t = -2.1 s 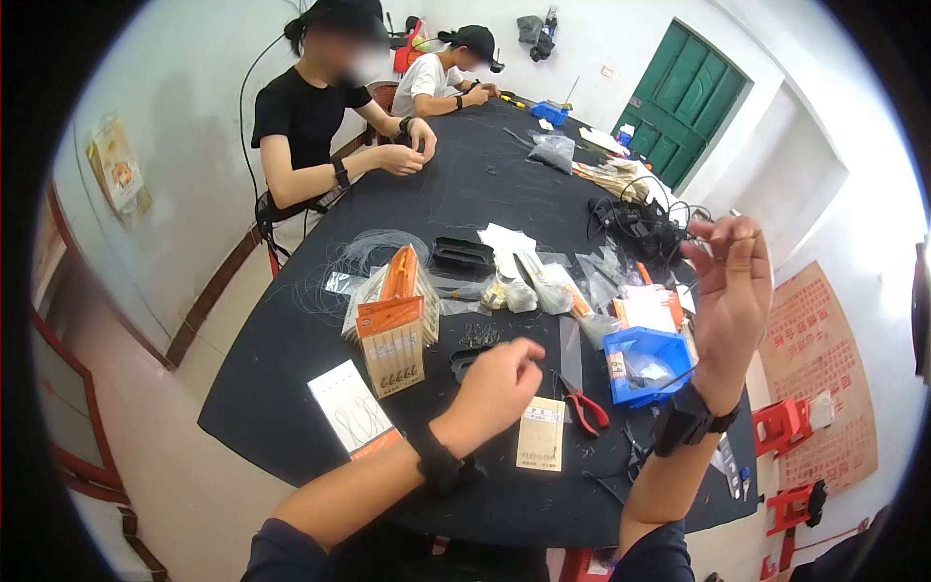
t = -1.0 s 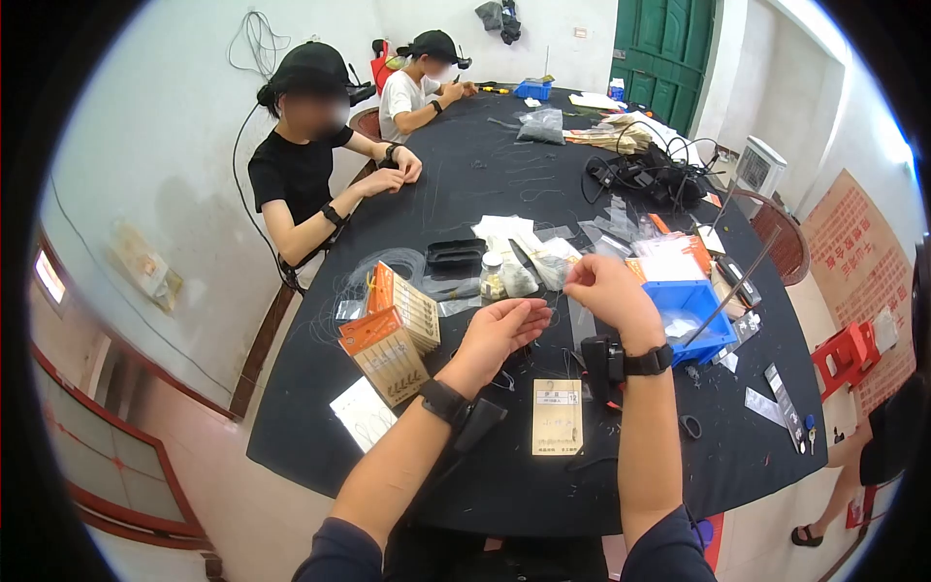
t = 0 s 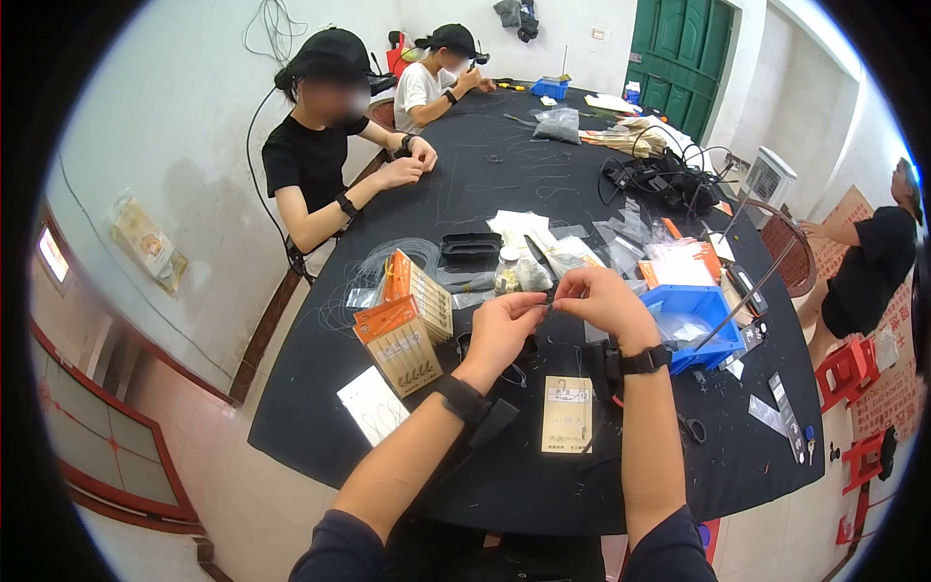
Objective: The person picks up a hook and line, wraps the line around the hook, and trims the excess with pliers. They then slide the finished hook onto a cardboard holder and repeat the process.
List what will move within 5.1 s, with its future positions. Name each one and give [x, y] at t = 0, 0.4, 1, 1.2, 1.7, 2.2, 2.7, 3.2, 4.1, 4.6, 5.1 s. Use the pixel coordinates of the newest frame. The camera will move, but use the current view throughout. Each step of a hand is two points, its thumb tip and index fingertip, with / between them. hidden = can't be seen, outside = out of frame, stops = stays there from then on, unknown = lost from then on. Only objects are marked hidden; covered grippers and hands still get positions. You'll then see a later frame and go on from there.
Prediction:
fishing hook with thin line: [550, 303] [547, 310] [534, 282] [541, 286] [541, 294] [531, 273] [528, 254] [589, 385] [575, 373] [524, 380] [526, 378]
left hand: [540, 308]/[544, 296] [541, 307]/[544, 296] [527, 288]/[528, 272] [533, 291]/[535, 275] [534, 295]/[535, 282] [522, 281]/[526, 268] [515, 267]/[515, 237] [563, 391]/[584, 384] [536, 367]/[584, 370] [520, 363]/[564, 357] [511, 372]/[555, 344]
right hand: [559, 306]/[562, 303] [554, 317]/[557, 313] [577, 315]/[580, 311] [563, 297]/[560, 285] [547, 311]/[547, 306] [570, 308]/[569, 300] [538, 319]/[512, 337] [647, 275]/[628, 307] [606, 314]/[607, 319] [538, 384]/[541, 365] [687, 359]/[688, 367]

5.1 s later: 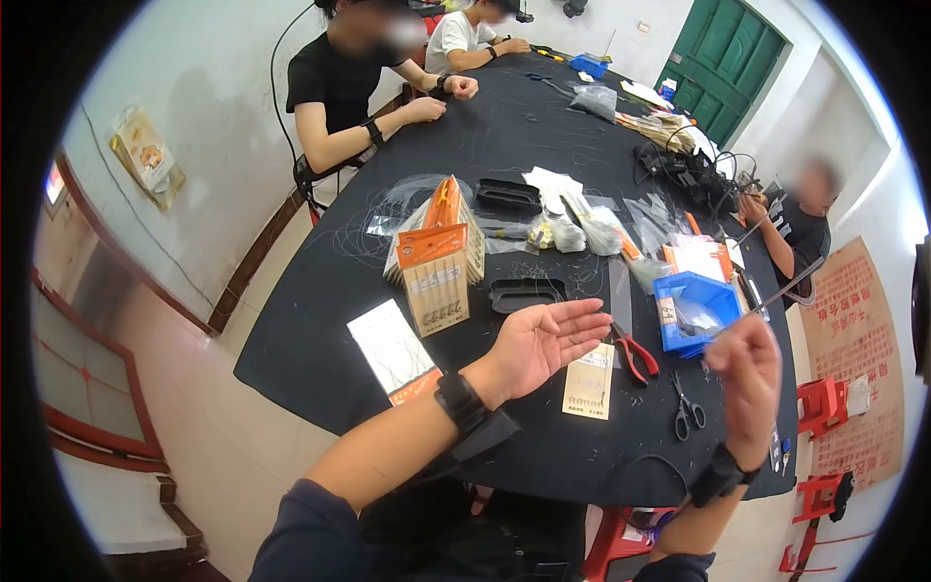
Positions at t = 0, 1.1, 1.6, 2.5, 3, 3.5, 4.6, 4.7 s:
fishing hook with thin line: [573, 332] [581, 318] [580, 324] [584, 325] [579, 328] [582, 330] [590, 324] [592, 327]
left hand: [555, 324]/[597, 304] [532, 294]/[587, 269] [549, 307]/[594, 283] [549, 315]/[598, 290] [537, 316]/[585, 291] [560, 310]/[598, 298] [579, 320]/[578, 311] [581, 321]/[581, 310]
right hand: [734, 337]/[730, 346] [588, 326]/[600, 319] [583, 331]/[588, 336] [587, 330]/[591, 329] [584, 334]/[590, 336] [583, 336]/[593, 333] [597, 335]/[606, 323] [600, 334]/[607, 326]

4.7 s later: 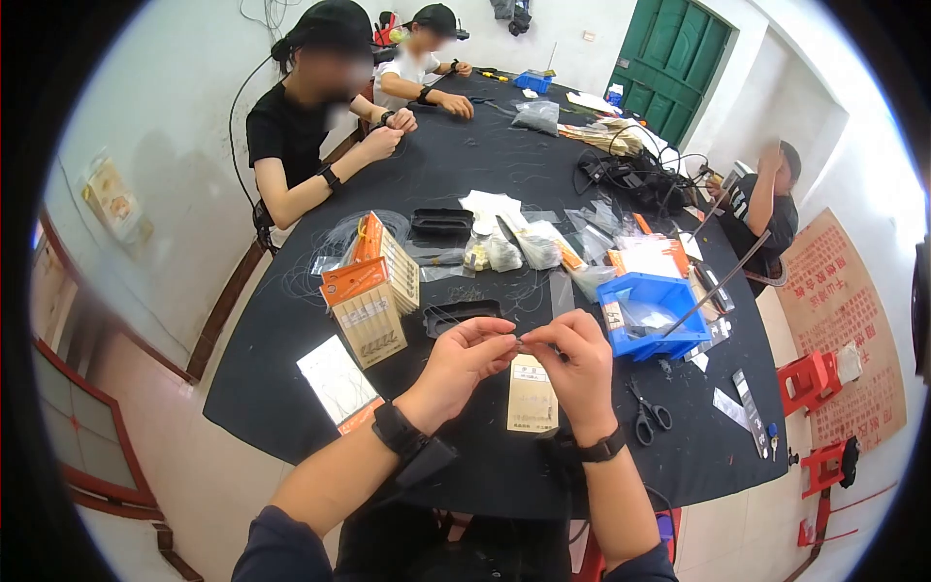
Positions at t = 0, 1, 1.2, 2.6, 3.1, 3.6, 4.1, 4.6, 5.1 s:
fishing hook with thin line: [519, 342] [526, 340] [528, 339] [527, 348] [531, 358] [538, 341] [532, 346] [532, 356] [531, 355]
left hand: [508, 337]/[509, 327] [516, 344]/[518, 331] [519, 347]/[521, 332] [515, 344]/[520, 348] [524, 361]/[524, 368] [515, 345]/[520, 364] [518, 350]/[522, 322] [525, 362]/[528, 322] [521, 360]/[525, 324]
right hand: [529, 348]/[533, 339] [532, 344]/[535, 341] [533, 340]/[539, 341] [532, 351]/[538, 342] [536, 354]/[538, 344] [547, 342]/[546, 335] [539, 352]/[540, 343] stops

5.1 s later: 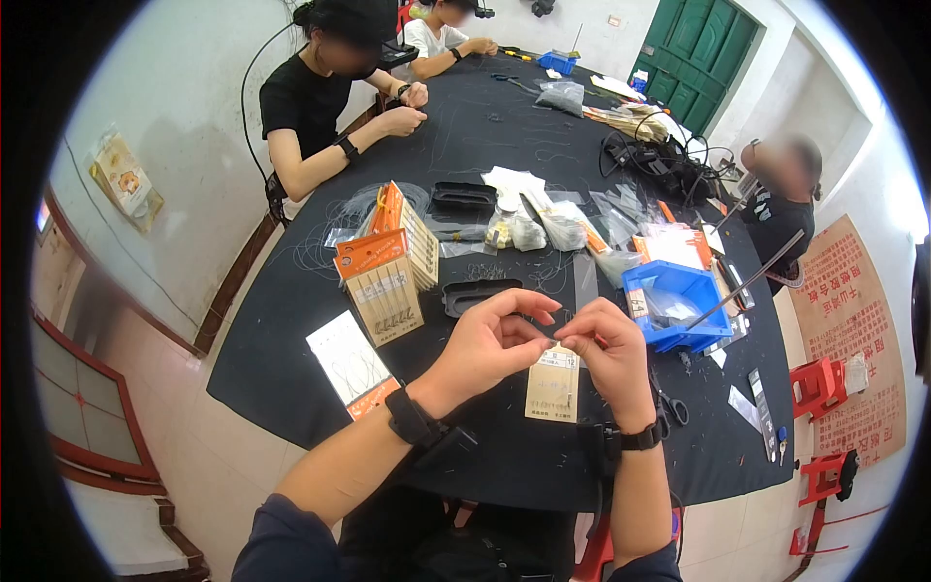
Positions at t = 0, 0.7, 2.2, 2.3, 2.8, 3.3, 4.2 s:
fishing hook with thin line: [556, 340] [555, 342] [590, 311] [583, 310] [556, 334] [555, 342] [554, 346]
left hand: [546, 345]/[552, 307] [545, 348]/[555, 311] [532, 338]/[538, 310] [537, 318]/[540, 277] [548, 339]/[554, 335] [548, 347]/[551, 348] [548, 353]/[542, 353]
right hand: [562, 341]/[563, 334] [563, 344]/[563, 335] [604, 312]/[608, 313] [594, 314]/[599, 314] [557, 334]/[563, 331] [557, 338]/[559, 332] [559, 346]/[562, 332]

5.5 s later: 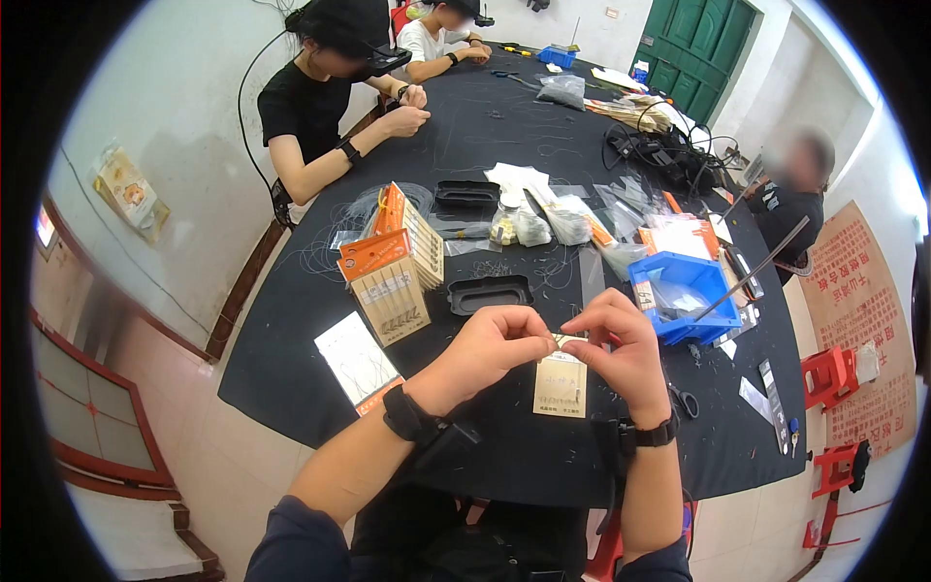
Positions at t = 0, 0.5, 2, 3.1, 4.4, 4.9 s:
left hand: [551, 346]/[549, 346] [551, 350]/[544, 355] [562, 356]/[562, 364] [553, 336]/[554, 345] stops

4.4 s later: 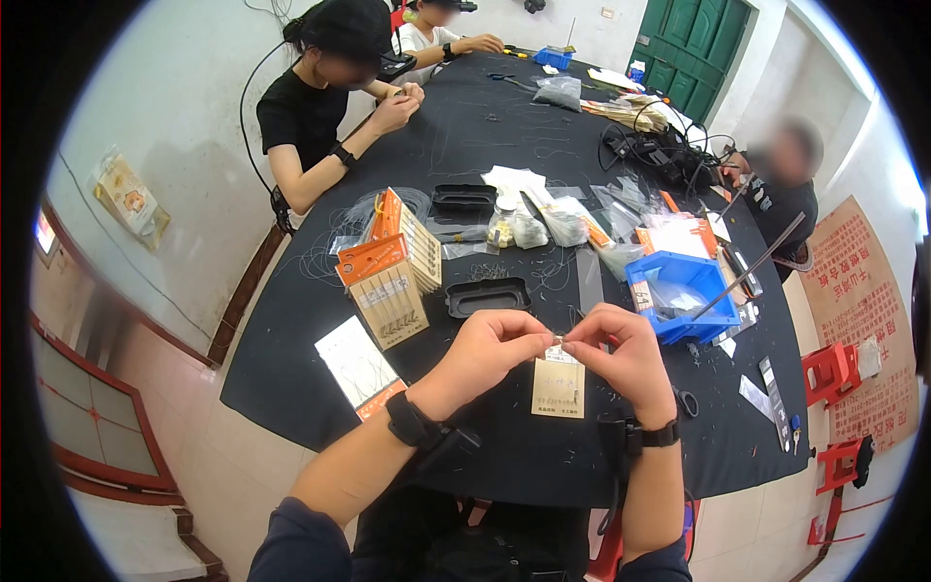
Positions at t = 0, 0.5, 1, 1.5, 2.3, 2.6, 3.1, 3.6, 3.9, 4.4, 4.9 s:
fishing hook with thin line: [559, 340] [561, 343] [561, 346] [564, 353] [561, 360] [558, 358] [562, 360] [552, 341] [552, 343] [558, 348] [570, 381]
red-handled pliers: [604, 343] [604, 343] [604, 343] [604, 343] [604, 343] [604, 343] [604, 343] [600, 337] [602, 341] [641, 313] [616, 343]
left hand: [548, 341]/[552, 344] [550, 351]/[555, 348] [550, 353]/[554, 350] [556, 355]/[564, 363] [549, 365]/[560, 369] [548, 362]/[558, 369] [546, 357]/[553, 362] [538, 340]/[544, 348] [539, 339]/[550, 346] [548, 351]/[556, 355] [557, 376]/[563, 383]
right hand: [569, 347]/[573, 341] [568, 347]/[574, 342] [564, 346]/[569, 340] [572, 349]/[578, 342] [562, 362]/[568, 351] [563, 357]/[568, 350] [622, 350]/[633, 350] [598, 366]/[615, 350] [609, 362]/[619, 353] [663, 333]/[647, 348] [576, 392]/[582, 351]

